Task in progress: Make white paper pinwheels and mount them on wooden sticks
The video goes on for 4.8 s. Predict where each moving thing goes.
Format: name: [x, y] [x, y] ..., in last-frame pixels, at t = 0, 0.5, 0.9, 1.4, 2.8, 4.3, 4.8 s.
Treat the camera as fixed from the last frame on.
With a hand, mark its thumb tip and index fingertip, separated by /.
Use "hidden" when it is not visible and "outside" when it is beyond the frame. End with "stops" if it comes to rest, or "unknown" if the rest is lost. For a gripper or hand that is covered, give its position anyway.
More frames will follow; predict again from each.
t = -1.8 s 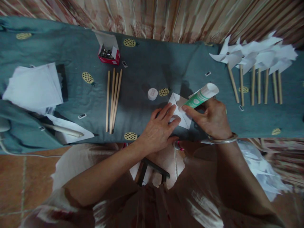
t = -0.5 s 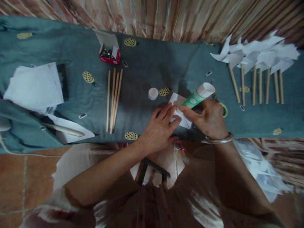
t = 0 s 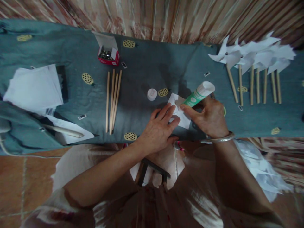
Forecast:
green and white glue stick: [197, 97] [208, 97] [238, 89] [214, 92] [192, 97] [150, 98] [150, 98]
white glue stick cap: [152, 94] [152, 94] [152, 94] [157, 94] [165, 101] [135, 103] [135, 103]
left hand: [176, 138]/[179, 121] [177, 138]/[178, 120] [173, 117]/[174, 101] [157, 98]/[160, 91] [170, 108]/[164, 96] [183, 126]/[182, 123] [182, 126]/[179, 126]
right hand: [180, 105]/[191, 108] [188, 105]/[196, 110] [234, 81]/[226, 90] [217, 87]/[205, 94] [196, 94]/[187, 98] [197, 122]/[186, 116] [190, 128]/[186, 118]

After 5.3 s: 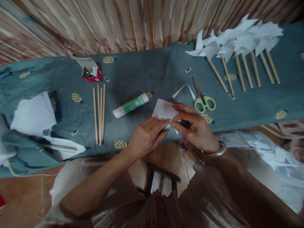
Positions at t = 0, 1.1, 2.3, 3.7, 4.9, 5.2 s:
left hand: [168, 132]/[170, 126] [167, 128]/[170, 126] [165, 128]/[169, 126] [167, 130]/[166, 129] stops
right hand: [172, 124]/[171, 124] [171, 121]/[170, 122] [176, 121]/[166, 119] [180, 118]/[176, 115] [182, 120]/[174, 115] [175, 124]/[172, 123]

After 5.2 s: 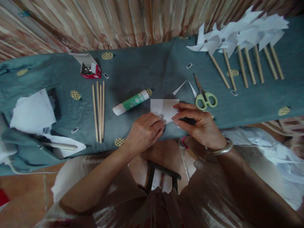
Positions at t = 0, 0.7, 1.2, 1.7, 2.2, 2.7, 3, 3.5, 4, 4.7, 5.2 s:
left hand: [165, 126]/[164, 125] [163, 128]/[168, 123] [164, 129]/[168, 126] [164, 129]/[168, 127] [164, 130]/[168, 128] [164, 129]/[169, 128] [164, 129]/[169, 128] [165, 128]/[167, 127] [157, 121]/[160, 121] [171, 132]/[166, 125] [163, 126]/[162, 126]
right hand: [175, 121]/[173, 120] [170, 118]/[168, 120] [169, 119]/[168, 120] [170, 119]/[168, 118] [170, 120]/[165, 118] [170, 120]/[165, 119] [170, 122]/[163, 120] [169, 124]/[161, 118] [179, 108]/[175, 98] [180, 113]/[177, 109] [187, 119]/[177, 114]

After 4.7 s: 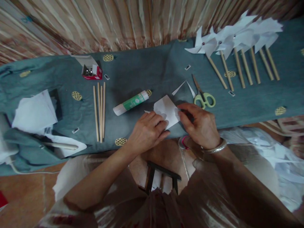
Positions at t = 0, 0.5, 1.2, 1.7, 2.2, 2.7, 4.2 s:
left hand: [171, 132]/[166, 125] [163, 126]/[162, 126] [165, 131]/[165, 125] stops
right hand: [180, 113]/[176, 109] [186, 119]/[176, 114] [177, 122]/[174, 123] [172, 118]/[170, 121] [170, 117]/[168, 120] [169, 117]/[167, 120] [171, 119]/[165, 120]

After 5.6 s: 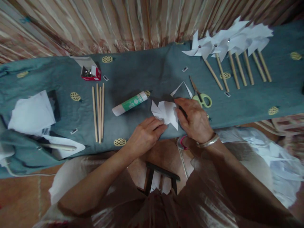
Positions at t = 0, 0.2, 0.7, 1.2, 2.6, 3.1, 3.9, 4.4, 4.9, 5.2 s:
left hand: [163, 130]/[166, 128] [160, 127]/[164, 126] [155, 123]/[159, 121] [156, 122]/[160, 119] [162, 129]/[163, 128] [162, 131]/[163, 130] stops
right hand: [177, 109]/[172, 100] [176, 109]/[172, 101] [173, 106]/[171, 98] [169, 108]/[168, 96] [181, 124]/[173, 122] [171, 123]/[169, 125] [165, 119]/[164, 122] stops

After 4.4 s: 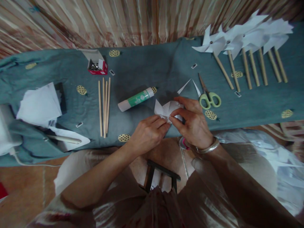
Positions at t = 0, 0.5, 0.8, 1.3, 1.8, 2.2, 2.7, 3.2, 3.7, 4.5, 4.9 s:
left hand: [168, 128]/[168, 127] [169, 129]/[168, 128] [168, 129]/[168, 128] [168, 129]/[168, 128] [167, 127]/[168, 127] [162, 116]/[164, 115] [164, 114]/[164, 116] [164, 115]/[164, 116] [165, 113]/[165, 115] stops
right hand: [171, 117]/[169, 119] [170, 117]/[169, 118] [169, 117]/[170, 118] [170, 117]/[168, 118] [171, 120]/[167, 118] [171, 122]/[166, 118] stops

